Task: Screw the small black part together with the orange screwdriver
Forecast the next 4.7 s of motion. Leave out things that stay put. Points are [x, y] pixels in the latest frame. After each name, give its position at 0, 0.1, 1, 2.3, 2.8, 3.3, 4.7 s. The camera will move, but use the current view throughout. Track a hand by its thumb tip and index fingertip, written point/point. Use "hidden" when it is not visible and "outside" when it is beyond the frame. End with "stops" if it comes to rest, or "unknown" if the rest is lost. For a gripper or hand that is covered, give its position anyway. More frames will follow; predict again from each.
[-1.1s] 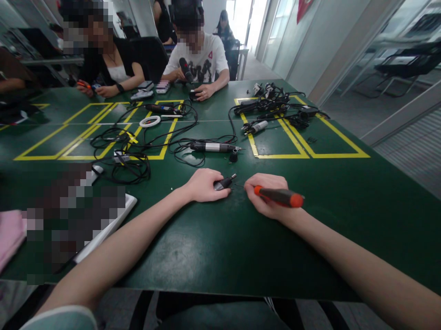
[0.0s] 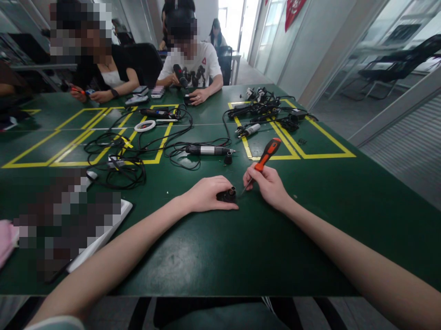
orange and black screwdriver: [265, 158] [266, 158] [264, 163] [235, 163] [245, 149] [237, 154] [228, 154]
small black part: [227, 195] [223, 194] [200, 185] [209, 187] stops
left hand: [238, 210]/[233, 200] [234, 207]/[226, 198] [213, 194]/[203, 187] [217, 196]/[212, 188] [216, 194]/[217, 185] [217, 193]/[218, 187] [216, 194]/[221, 187]
right hand: [245, 166]/[247, 182] [245, 168]/[246, 183] [239, 171]/[242, 180] [218, 172]/[229, 172] [227, 155]/[233, 144] [222, 156]/[222, 148] [226, 144]/[213, 144]

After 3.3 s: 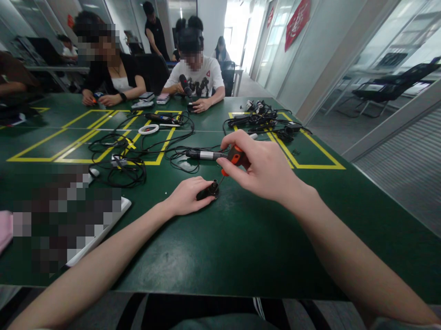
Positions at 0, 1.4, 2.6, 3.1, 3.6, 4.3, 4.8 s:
orange and black screwdriver: [233, 159] [225, 158] stops
right hand: [220, 160]/[220, 153] [224, 149]/[211, 149] [225, 148]/[213, 140] [219, 150]/[213, 140] [227, 143]/[214, 139] [227, 145]/[224, 149] [229, 136]/[222, 148]

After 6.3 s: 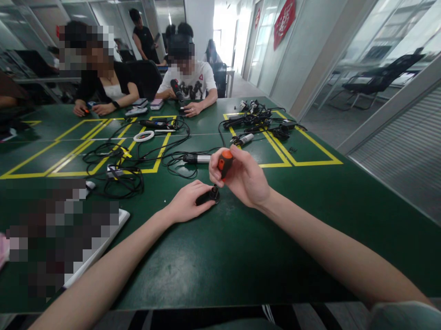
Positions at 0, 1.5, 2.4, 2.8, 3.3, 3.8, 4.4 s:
left hand: [213, 201]/[214, 198] [202, 200]/[212, 194] [204, 194]/[205, 196] [204, 194]/[205, 195] [202, 190]/[206, 188] [204, 190]/[206, 188] [205, 192]/[210, 191]
right hand: [226, 139]/[215, 168] [228, 137]/[217, 169] [232, 132]/[217, 167] [233, 132]/[217, 163] [233, 134]/[217, 165] [233, 131]/[218, 168] [234, 133]/[224, 157]

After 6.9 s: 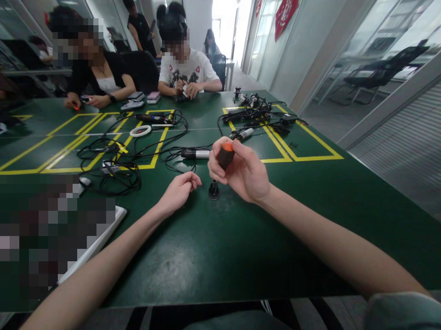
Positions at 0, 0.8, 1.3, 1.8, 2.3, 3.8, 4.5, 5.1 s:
left hand: [190, 188]/[199, 186] [195, 189]/[206, 192] [202, 192]/[193, 196] [200, 186]/[188, 193] [201, 189]/[189, 197] [201, 181]/[207, 182] [206, 187]/[215, 187] [217, 198]/[220, 187]
right hand: [229, 136]/[218, 157] [240, 118]/[223, 167] [243, 126]/[222, 166] [234, 140]/[221, 162] [230, 131]/[219, 153] [231, 127]/[212, 161] [231, 136]/[214, 167] [226, 140]/[214, 167]

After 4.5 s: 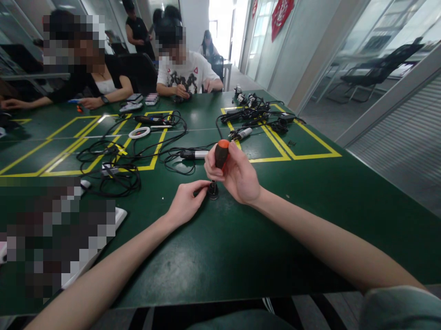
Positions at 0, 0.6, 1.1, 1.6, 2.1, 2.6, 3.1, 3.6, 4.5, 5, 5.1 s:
left hand: [206, 187]/[214, 186] [217, 198]/[220, 186] [219, 198]/[220, 189] [221, 196]/[218, 190] [220, 196]/[219, 189] [220, 196]/[221, 187] [219, 196]/[221, 190] [219, 196]/[221, 190] [207, 198]/[202, 197] [203, 202]/[211, 190] [198, 198]/[210, 188]
right hand: [228, 136]/[213, 167] [224, 140]/[213, 167] [223, 143]/[212, 161] [226, 134]/[207, 164] [224, 133]/[207, 165] [224, 136]/[209, 162] [225, 132]/[209, 162] [224, 135]/[213, 159] [228, 132]/[213, 163] [231, 124]/[211, 161] [231, 125]/[210, 162]

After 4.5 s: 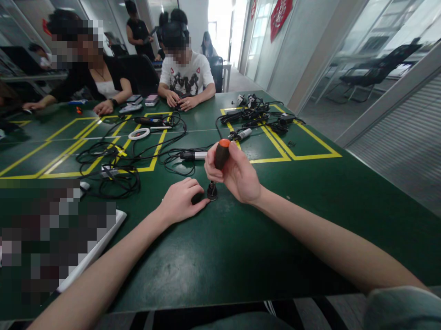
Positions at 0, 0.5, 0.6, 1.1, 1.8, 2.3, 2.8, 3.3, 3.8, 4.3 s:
left hand: [207, 199]/[202, 198] [203, 203]/[211, 191] [198, 199]/[210, 189] [202, 208]/[204, 184] [194, 188]/[199, 184] [209, 200]/[213, 189] stops
right hand: [227, 134]/[213, 164] [231, 126]/[211, 162] [231, 126]/[210, 163] [228, 130]/[211, 154] [228, 128]/[213, 149] [231, 131]/[217, 153] [225, 136]/[218, 154] [227, 132]/[217, 159] [228, 128]/[216, 164] [231, 127]/[217, 170]

